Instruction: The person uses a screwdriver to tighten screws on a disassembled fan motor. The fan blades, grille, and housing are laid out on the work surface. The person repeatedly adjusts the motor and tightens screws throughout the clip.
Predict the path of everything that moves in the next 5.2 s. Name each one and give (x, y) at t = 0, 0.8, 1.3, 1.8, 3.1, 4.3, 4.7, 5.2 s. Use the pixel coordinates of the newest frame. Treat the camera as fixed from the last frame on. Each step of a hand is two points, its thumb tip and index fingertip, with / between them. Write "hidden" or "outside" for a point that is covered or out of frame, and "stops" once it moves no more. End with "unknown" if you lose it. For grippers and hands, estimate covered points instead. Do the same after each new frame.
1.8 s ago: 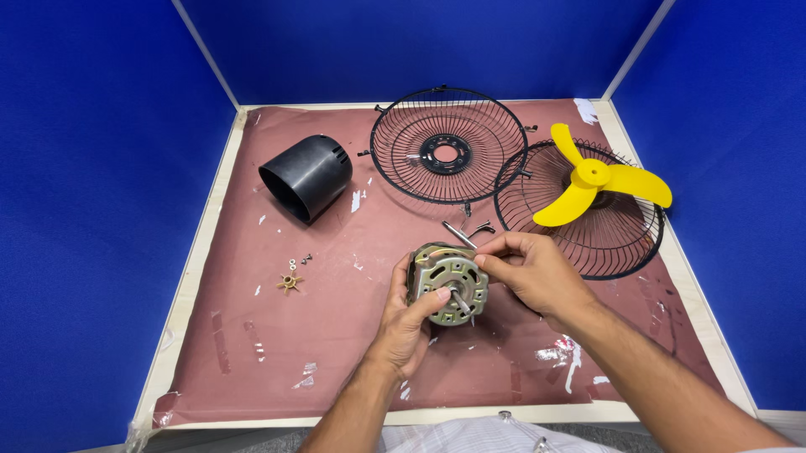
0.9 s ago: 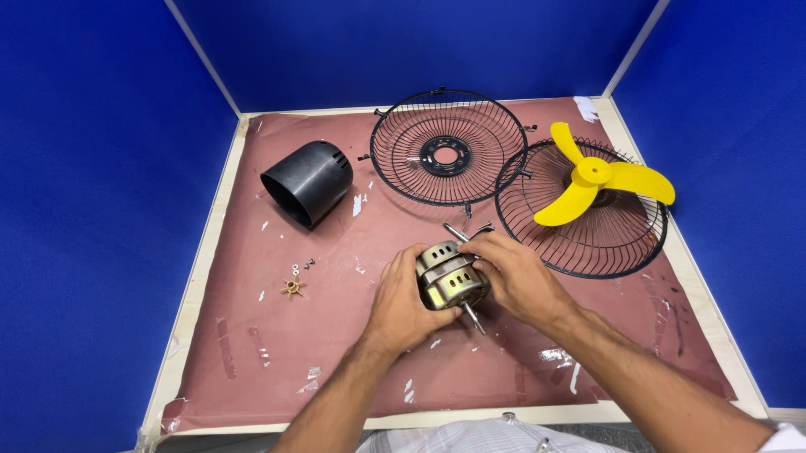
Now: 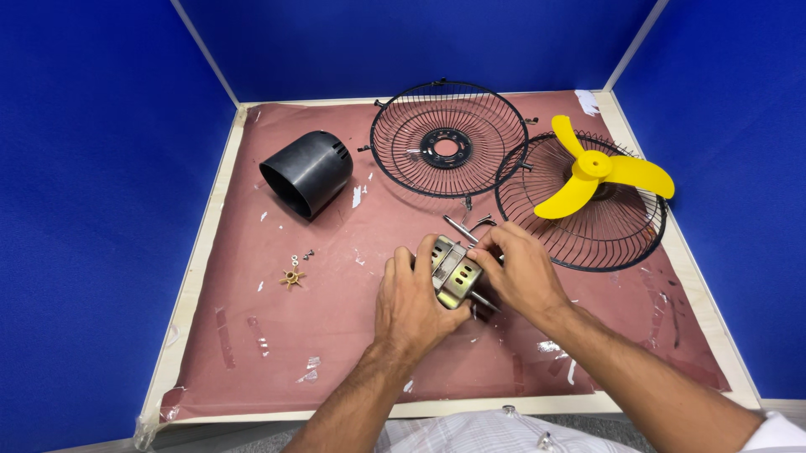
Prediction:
left hand: (466, 311)/(433, 237) (466, 317)/(450, 245) (456, 320)/(455, 247) (456, 316)/(463, 254) (453, 312)/(458, 248) (464, 310)/(462, 250) (452, 308)/(462, 249) (446, 311)/(457, 248)
right hand: (473, 253)/(484, 251) (468, 264)/(474, 255) (475, 265)/(475, 267) (497, 239)/(489, 234) (469, 238)/(463, 246) (481, 255)/(477, 254) (477, 282)/(484, 288) (479, 276)/(485, 277)

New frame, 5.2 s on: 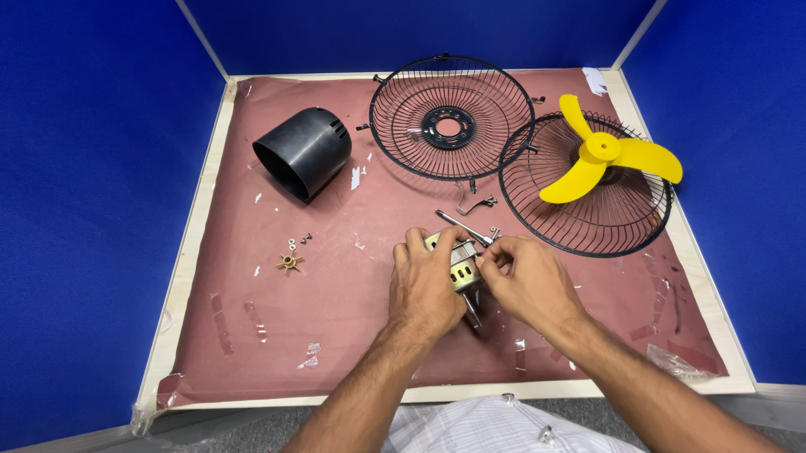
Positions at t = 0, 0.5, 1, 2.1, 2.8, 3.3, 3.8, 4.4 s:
metal fan motor: (461, 264) (463, 262) (462, 261) (456, 255) (455, 253) stops
left hand: (451, 299)/(463, 234) (456, 298)/(465, 233) (461, 293)/(461, 234) (465, 289)/(449, 229) (464, 288)/(447, 227) (464, 288)/(446, 226) stops
right hand: (485, 263)/(491, 265) (482, 260)/(488, 262) (486, 255)/(494, 252) (472, 238)/(482, 236) (469, 225)/(479, 225) (469, 231)/(479, 237) stops

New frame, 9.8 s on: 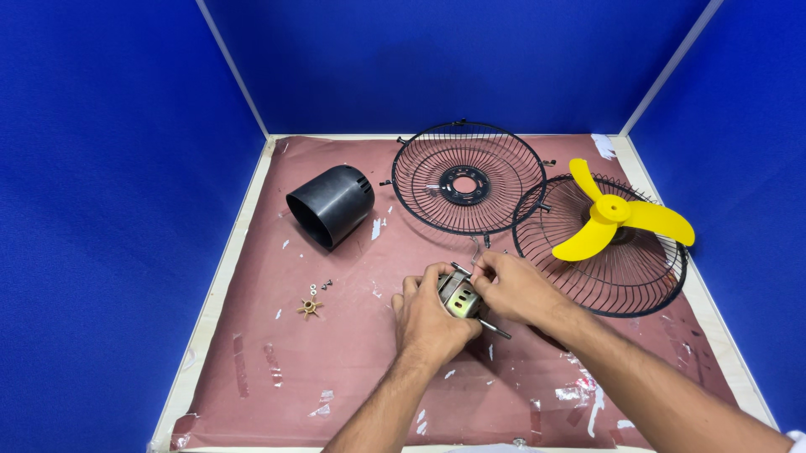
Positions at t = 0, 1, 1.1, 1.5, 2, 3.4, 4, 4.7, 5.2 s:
black-handled screwdriver: (463, 272) (519, 305) (530, 292) (557, 284) (553, 288) (553, 279) (559, 301) (551, 268) (553, 265)
left hand: (473, 333)/(449, 270) (464, 310)/(434, 261) (467, 312)/(436, 262) (477, 318)/(442, 263) (478, 319)/(441, 262) (477, 322)/(446, 264) (478, 328)/(451, 269) (480, 313)/(440, 257) (478, 314)/(441, 257)
right hand: (474, 278)/(479, 275) (519, 317)/(528, 298) (523, 301)/(531, 282) (571, 300)/(565, 268) (562, 303)/(557, 271) (578, 298)/(577, 274) (584, 293)/(617, 322) (603, 286)/(605, 258) (603, 286)/(602, 237)

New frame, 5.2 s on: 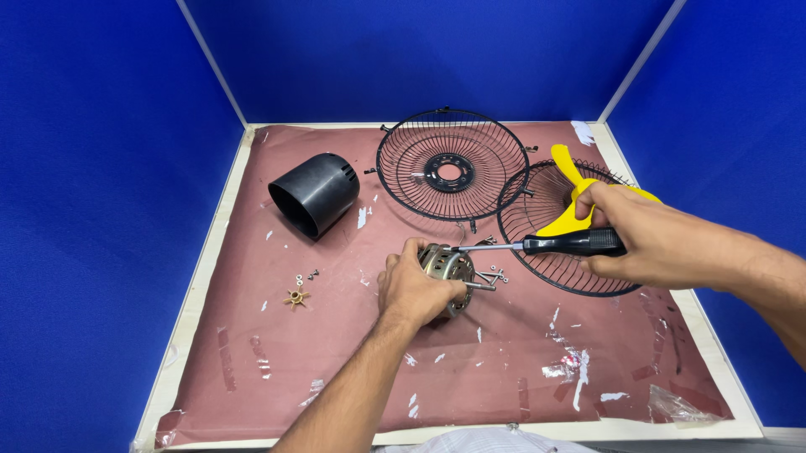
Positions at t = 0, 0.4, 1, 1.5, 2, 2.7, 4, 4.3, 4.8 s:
black-handled screwdriver: (531, 244) (526, 246) (526, 242) (528, 247) (527, 239) (522, 251) (523, 248) (526, 247) (526, 271)
right hand: (580, 264)/(579, 217) (565, 232)/(581, 235) (566, 243)/(575, 221) (585, 268)/(589, 222) (583, 224)/(600, 217) (572, 244)/(584, 240) (587, 236)/(599, 234) (577, 266)/(591, 235) (582, 255)/(588, 276)

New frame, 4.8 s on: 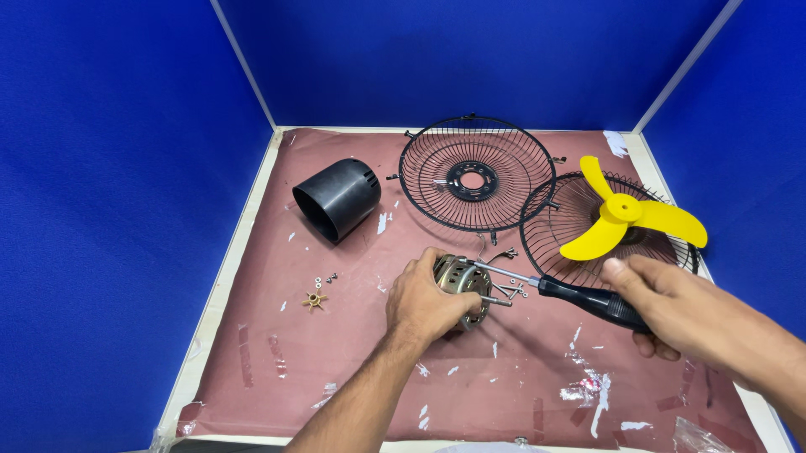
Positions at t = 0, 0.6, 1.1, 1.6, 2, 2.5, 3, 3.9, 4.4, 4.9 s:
black-handled screwdriver: (549, 287) (550, 286) (550, 283) (552, 277) (550, 283) (551, 282) (548, 267) (541, 251) (534, 248) (534, 242)
right hand: (611, 274)/(617, 297) (602, 284)/(616, 286) (604, 293)/(613, 281) (611, 303)/(624, 270) (602, 308)/(617, 273) (604, 276)/(623, 277) (622, 261)/(634, 264) (578, 266)/(595, 214) (574, 259)/(578, 205) (563, 246)/(603, 210)

